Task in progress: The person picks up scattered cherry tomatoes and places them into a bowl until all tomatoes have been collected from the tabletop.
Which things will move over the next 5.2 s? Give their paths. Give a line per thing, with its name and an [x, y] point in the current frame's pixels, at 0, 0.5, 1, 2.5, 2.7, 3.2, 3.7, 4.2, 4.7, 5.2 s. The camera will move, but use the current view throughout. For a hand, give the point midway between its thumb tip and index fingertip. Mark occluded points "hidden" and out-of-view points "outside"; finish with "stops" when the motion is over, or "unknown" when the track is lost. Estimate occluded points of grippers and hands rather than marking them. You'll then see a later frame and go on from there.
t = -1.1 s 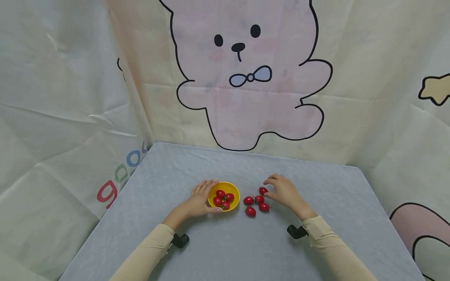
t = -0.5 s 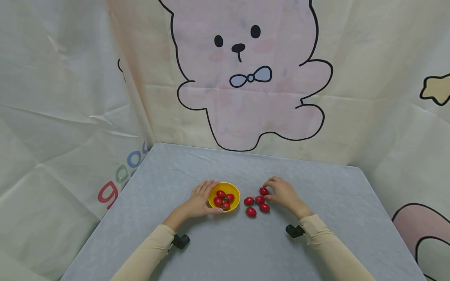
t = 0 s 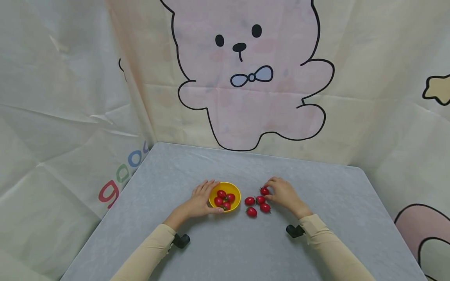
red cherry tomato: [264, 190] [265, 189] [266, 185] [233, 189] [231, 189] [226, 193] [222, 195] stops
right hand: [268, 194] [269, 193] [270, 187] [235, 191] [233, 192] [227, 196] [229, 197] [245, 198] [263, 205] [267, 207]

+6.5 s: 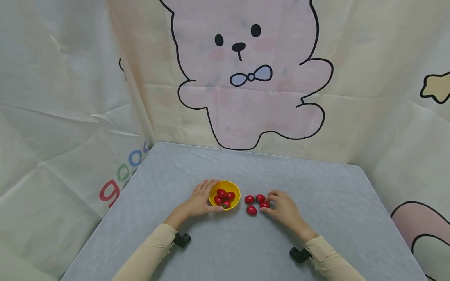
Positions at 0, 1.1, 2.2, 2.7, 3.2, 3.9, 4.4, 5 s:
red cherry tomato: [264, 205] [266, 205] [266, 205] [266, 206] [267, 202] [259, 197] [247, 193] [236, 192]
right hand: [267, 209] [268, 207] [267, 208] [268, 208] [268, 205] [260, 199] [247, 196] [237, 194]

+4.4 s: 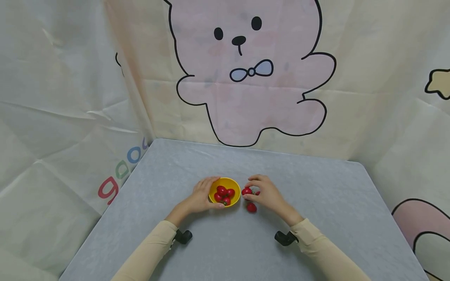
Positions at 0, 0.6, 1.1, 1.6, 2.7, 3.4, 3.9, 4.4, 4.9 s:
red cherry tomato: [247, 191] [236, 189] [233, 190] hidden [233, 197] stops
right hand: [247, 194] [236, 192] [233, 193] [234, 193] [258, 190] [265, 193] [263, 197] stops

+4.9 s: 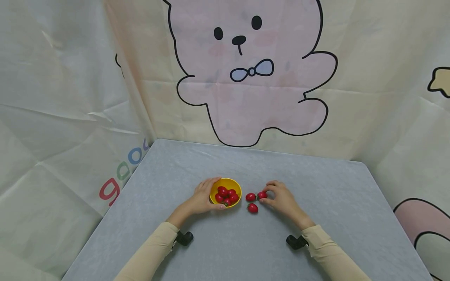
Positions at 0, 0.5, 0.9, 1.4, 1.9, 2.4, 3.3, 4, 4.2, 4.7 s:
red cherry tomato: [262, 195] [262, 190] [255, 186] [242, 182] [233, 181] [229, 185] stops
right hand: [265, 198] [265, 194] [257, 189] [244, 186] [235, 184] [234, 184] [248, 186] [255, 191] [255, 194] [253, 198]

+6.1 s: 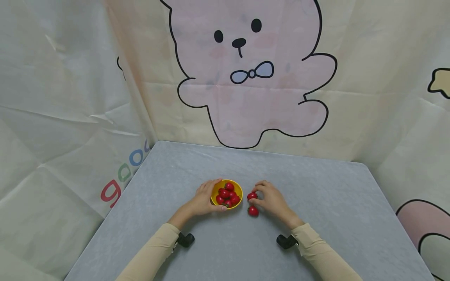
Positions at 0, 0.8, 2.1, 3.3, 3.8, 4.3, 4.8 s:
red cherry tomato: [252, 197] [251, 186] [235, 189] stops
right hand: [254, 199] [252, 188] [236, 188] [251, 192] [255, 200] [255, 210] [255, 214]

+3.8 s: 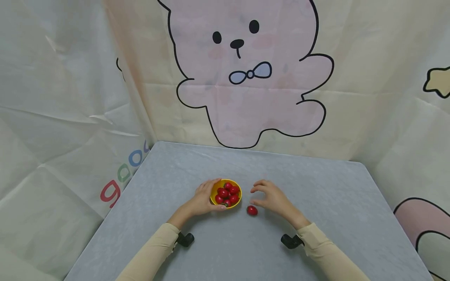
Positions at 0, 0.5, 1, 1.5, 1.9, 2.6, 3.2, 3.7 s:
red cherry tomato: [252, 210] [252, 210] [251, 209] [251, 210] [251, 209] [248, 194] [228, 189] [221, 190]
right hand: [254, 199] [254, 209] [254, 213] [254, 213] [253, 212] [250, 198] [229, 192] [221, 192]

